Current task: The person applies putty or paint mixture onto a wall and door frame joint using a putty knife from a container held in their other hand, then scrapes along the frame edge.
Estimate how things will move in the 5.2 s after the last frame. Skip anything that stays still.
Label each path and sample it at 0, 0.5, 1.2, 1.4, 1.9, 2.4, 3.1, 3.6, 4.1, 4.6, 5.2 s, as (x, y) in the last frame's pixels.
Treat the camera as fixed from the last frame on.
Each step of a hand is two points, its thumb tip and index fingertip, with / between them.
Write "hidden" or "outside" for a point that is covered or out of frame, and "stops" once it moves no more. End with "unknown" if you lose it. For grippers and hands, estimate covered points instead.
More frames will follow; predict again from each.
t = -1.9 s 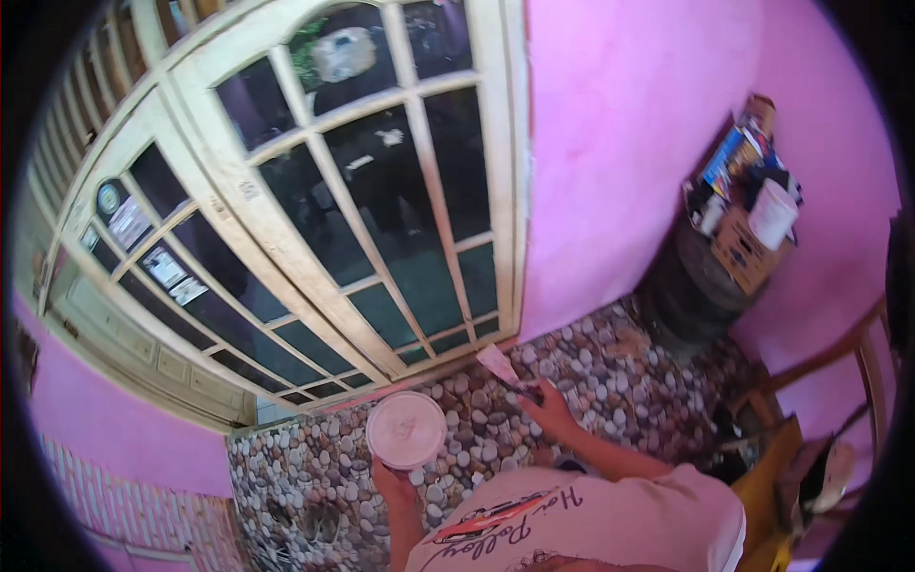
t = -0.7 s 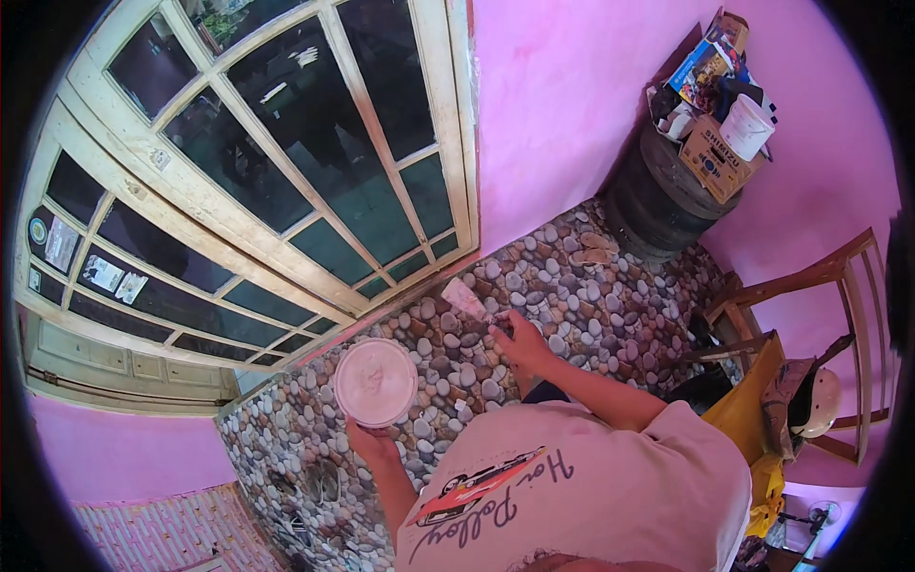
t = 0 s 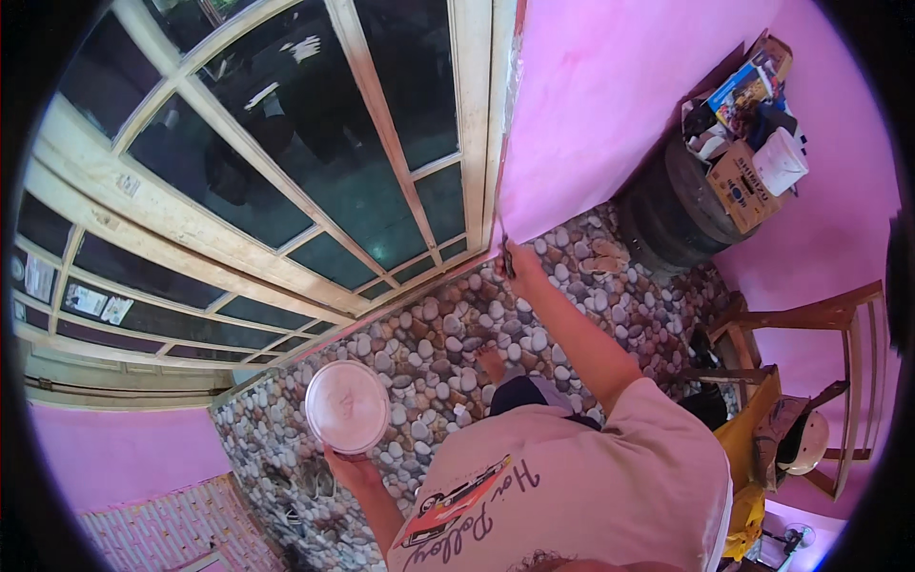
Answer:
round white plastic lid with putty: (347, 406) (337, 366) (338, 332) (335, 330) (337, 343) (342, 340) (350, 336) (356, 338) stops
putty knife with dark handle: (505, 249) (497, 206) (500, 179) (502, 169) (509, 173) (523, 158) (526, 142) (532, 139) (522, 162) (521, 160) (523, 143)
left hand: (324, 445)/(328, 430) (315, 406)/(319, 390) (309, 363)/(316, 349) (305, 362)/(314, 349) (306, 373)/(313, 359) (311, 373)/(319, 360) (317, 367)/(325, 353) (321, 369)/(329, 356) (323, 373)/(332, 361) stops
right hand: (510, 240)/(502, 249) (500, 194)/(495, 197) (505, 173)/(500, 176) (505, 167)/(501, 170) (521, 174)/(512, 183) (534, 158)/(529, 166) (537, 142)/(530, 151) (540, 155)/(541, 160) (527, 180)/(533, 183) (525, 174)/(530, 178) (529, 161)/(532, 165)

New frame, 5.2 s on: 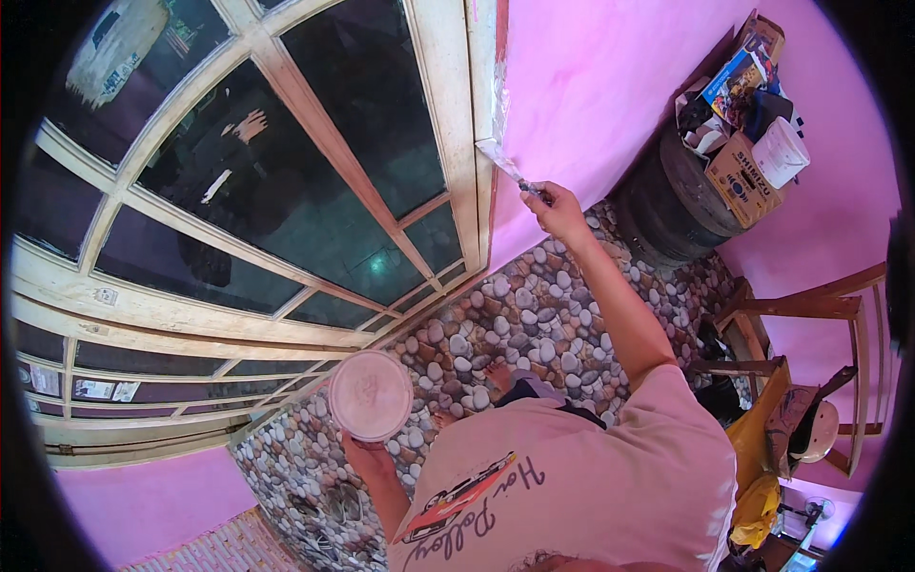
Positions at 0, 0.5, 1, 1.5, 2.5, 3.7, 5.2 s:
putty knife with dark handle: (516, 176) (523, 177) (528, 175) (529, 173) (531, 176) (552, 117) (501, 377)
right hand: (524, 197)/(527, 199) (532, 192)/(534, 202) (543, 187)/(539, 199) (541, 185)/(541, 198) (543, 185)/(544, 197) (577, 140)/(578, 161) (504, 396)/(507, 389)

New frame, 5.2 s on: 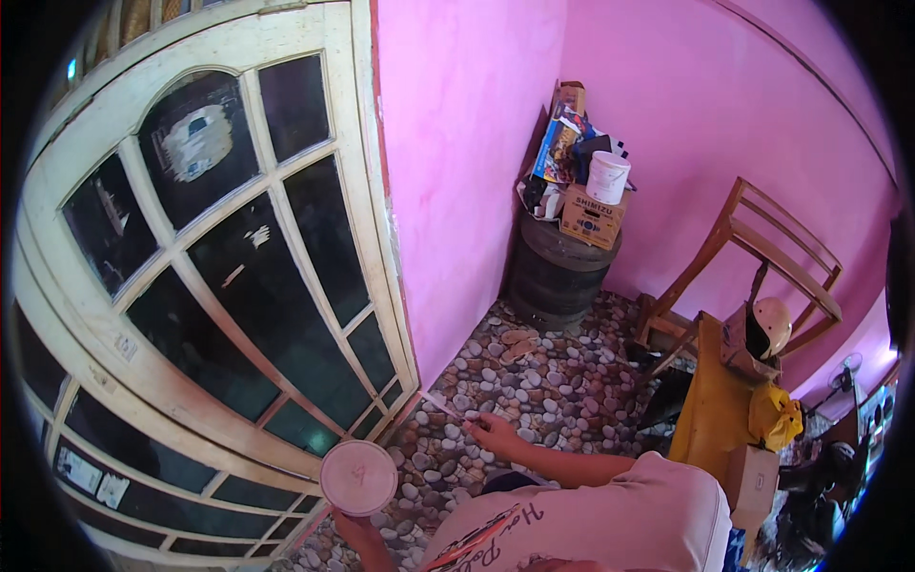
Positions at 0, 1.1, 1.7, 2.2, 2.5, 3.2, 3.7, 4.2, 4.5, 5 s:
round white plastic lid with putty: (359, 478) outside outside hidden hidden hidden hidden hidden hidden hidden
putty knife with dark handle: (456, 413) (436, 495) (342, 568) outside outside outside outside hidden hidden hidden
left hand: (332, 506)/(338, 491) outside outside unknown
right hand: (465, 425)/(466, 424) (454, 502)/(454, 498) outside/(367, 569) outside outside outside outside unknown

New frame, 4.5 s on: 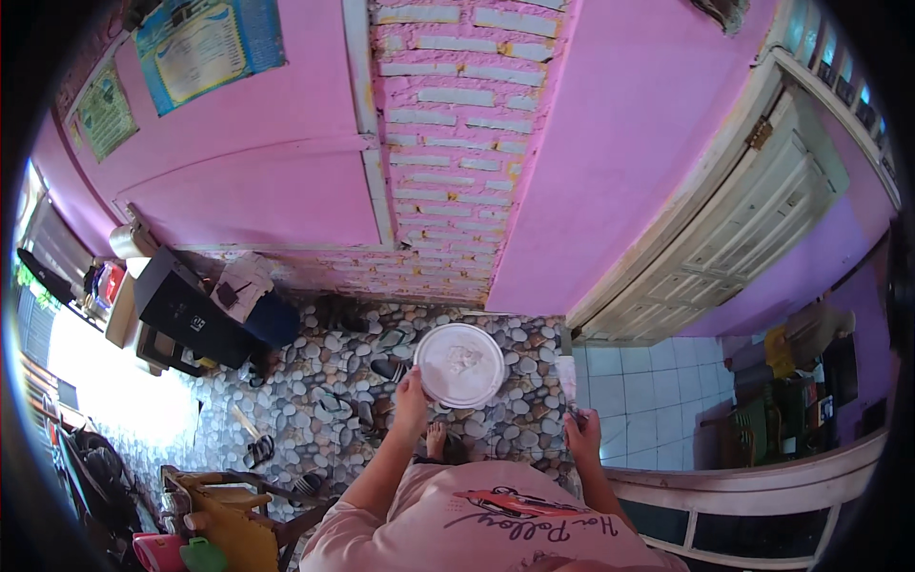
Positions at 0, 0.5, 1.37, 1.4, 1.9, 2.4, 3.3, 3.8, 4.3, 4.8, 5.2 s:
round white plastic lid with putty: (459, 366) (468, 371) (534, 367) (537, 370) (541, 437) (522, 554) outside outside outside outside outside
putty knife with dark handle: (570, 395) (579, 395) (603, 441) (601, 447) (586, 532) outside outside outside outside outside hidden
left hand: (414, 366)/(429, 375) (424, 368)/(439, 376) (501, 341)/(512, 347) (504, 341)/(515, 348) (516, 406)/(523, 411) (515, 528)/(522, 531) outside outside outside outside outside
right hand: (566, 416)/(576, 414) (575, 417)/(583, 416) (584, 456)/(591, 460) (582, 461)/(590, 466) (562, 545)/(567, 546) outside outside outside unknown

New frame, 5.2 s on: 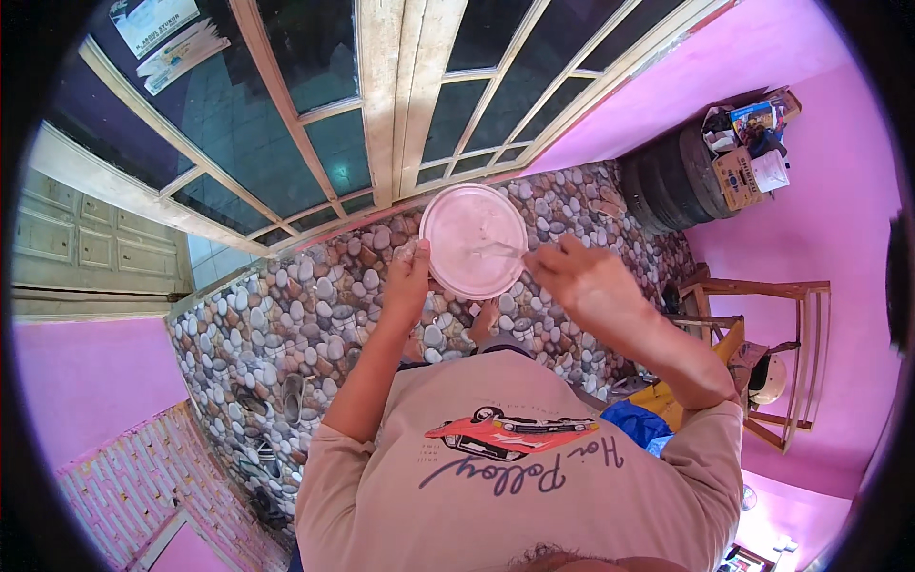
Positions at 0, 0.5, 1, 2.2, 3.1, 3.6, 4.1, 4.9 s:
round white plastic lid with putty: (473, 242) (475, 242) (478, 244) (479, 250) (485, 252) (470, 247) (465, 240) (451, 232)
putty knife with dark handle: (518, 253) (521, 231) (522, 221) (533, 240) (554, 248) (572, 237) (573, 233) (559, 249)
left hand: (423, 241)/(439, 245) (422, 243)/(441, 249) (426, 249)/(444, 251) (427, 258)/(445, 259) (434, 257)/(452, 263) (417, 255)/(436, 256) (410, 249)/(427, 246) (402, 251)/(417, 245)
right hand: (559, 288)/(545, 268) (559, 269)/(548, 252) (558, 259)/(549, 243) (569, 267)/(561, 255) (576, 259)/(580, 239) (601, 252)/(603, 229) (604, 248)/(608, 226) (586, 270)/(592, 251)

